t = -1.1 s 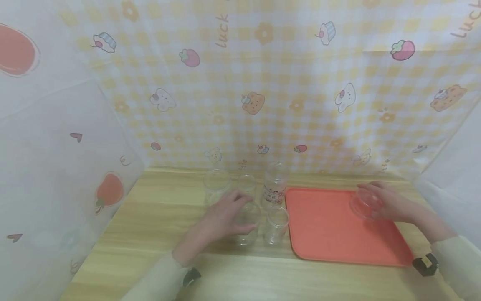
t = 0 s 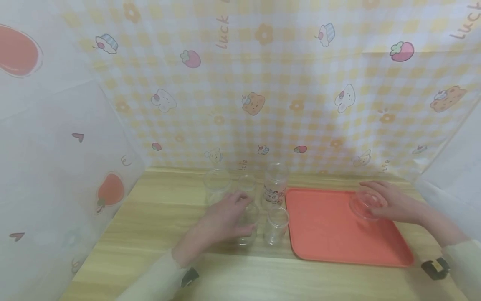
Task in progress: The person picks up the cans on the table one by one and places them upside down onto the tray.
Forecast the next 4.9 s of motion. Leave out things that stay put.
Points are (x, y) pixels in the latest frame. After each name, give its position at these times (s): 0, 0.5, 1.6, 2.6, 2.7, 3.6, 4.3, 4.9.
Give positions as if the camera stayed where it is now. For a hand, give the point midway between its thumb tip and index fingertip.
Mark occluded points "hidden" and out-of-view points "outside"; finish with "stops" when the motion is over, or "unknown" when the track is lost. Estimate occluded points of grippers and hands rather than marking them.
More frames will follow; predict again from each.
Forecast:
large tall clear plastic can: (244, 224) (240, 223) (232, 224) (223, 218) (221, 217) (216, 207) (220, 201) (226, 198)
left hand: (251, 215) (248, 215) (235, 212) (222, 206) (220, 204) (209, 198) (205, 193) (204, 188)
right hand: (364, 199) (369, 200) (374, 194) (377, 197) (377, 197) (383, 197) (378, 195) (374, 191)

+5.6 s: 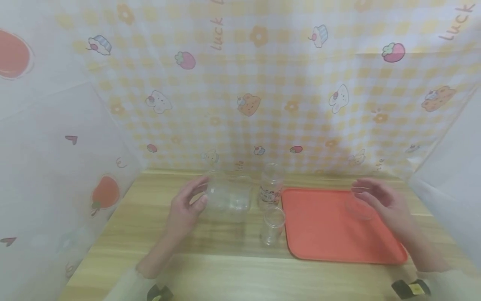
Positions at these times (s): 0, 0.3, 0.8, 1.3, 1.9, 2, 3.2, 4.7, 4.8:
large tall clear plastic can: (225, 198) (226, 197) (226, 197) (226, 196) (230, 194) (230, 194) (238, 192) (246, 191) (247, 191)
left hand: (203, 188) (205, 188) (207, 187) (204, 187) (208, 186) (208, 186) (216, 183) (225, 182) (226, 182)
right hand: (359, 190) (357, 190) (356, 189) (355, 188) (348, 186) (347, 186) (331, 187) (316, 188) (315, 188)

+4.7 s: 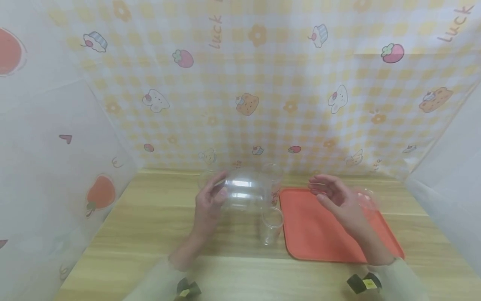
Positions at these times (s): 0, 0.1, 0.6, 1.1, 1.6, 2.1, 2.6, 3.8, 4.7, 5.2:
large tall clear plastic can: (244, 191) (245, 192) (249, 191) (253, 191) (255, 190) (259, 189) (262, 190) (270, 193) (283, 191) (297, 191)
left hand: (224, 182) (224, 182) (227, 182) (229, 182) (233, 181) (238, 180) (240, 180) (246, 182) (245, 186) (257, 198)
right hand: (314, 188) (314, 188) (310, 188) (304, 188) (297, 188) (292, 188) (290, 188) (284, 192) (298, 189) (310, 186)

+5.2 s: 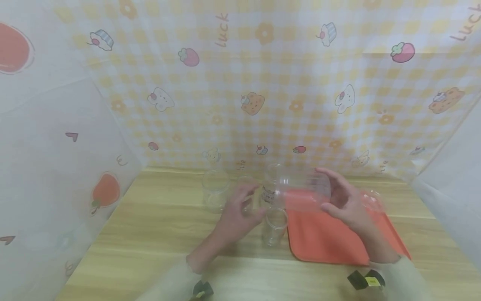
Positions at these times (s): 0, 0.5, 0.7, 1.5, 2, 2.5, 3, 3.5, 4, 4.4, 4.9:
large tall clear plastic can: (302, 191) (316, 190) (319, 191) (329, 191) (338, 191) (343, 192) (349, 194) (355, 196) (359, 199) (362, 200) (367, 203)
left hand: (261, 198) (278, 213) (284, 216) stops
right hand: (316, 188) (332, 188) (335, 188) (344, 190) (353, 190) (359, 193) (365, 194) (371, 196) (375, 198) (378, 199) (384, 202)

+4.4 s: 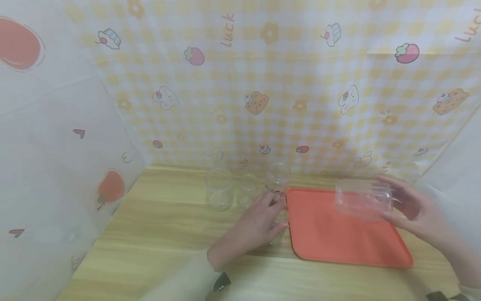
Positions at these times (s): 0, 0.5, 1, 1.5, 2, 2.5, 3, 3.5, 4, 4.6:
large tall clear plastic can: (365, 200) (369, 203) (375, 206) (383, 211) (389, 223) (386, 234) (384, 237) stops
right hand: (380, 198) (387, 202) (394, 203) (395, 205) (396, 214) (390, 225) (384, 231) (384, 231) (382, 227) (384, 220)

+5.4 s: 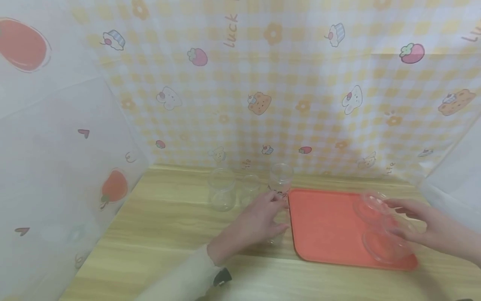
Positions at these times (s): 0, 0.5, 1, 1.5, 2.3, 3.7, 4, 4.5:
small narrow clear plastic can: (278, 226) (277, 225) (274, 223) (271, 220) (266, 215) (269, 210) (270, 210) (276, 209)
left hand: (287, 220) (286, 215) (284, 213) (277, 210) (266, 202) (256, 197) stops
right hand: (388, 219) (390, 217) (389, 216) (388, 214) (384, 207) (370, 200) (366, 198) (361, 197)

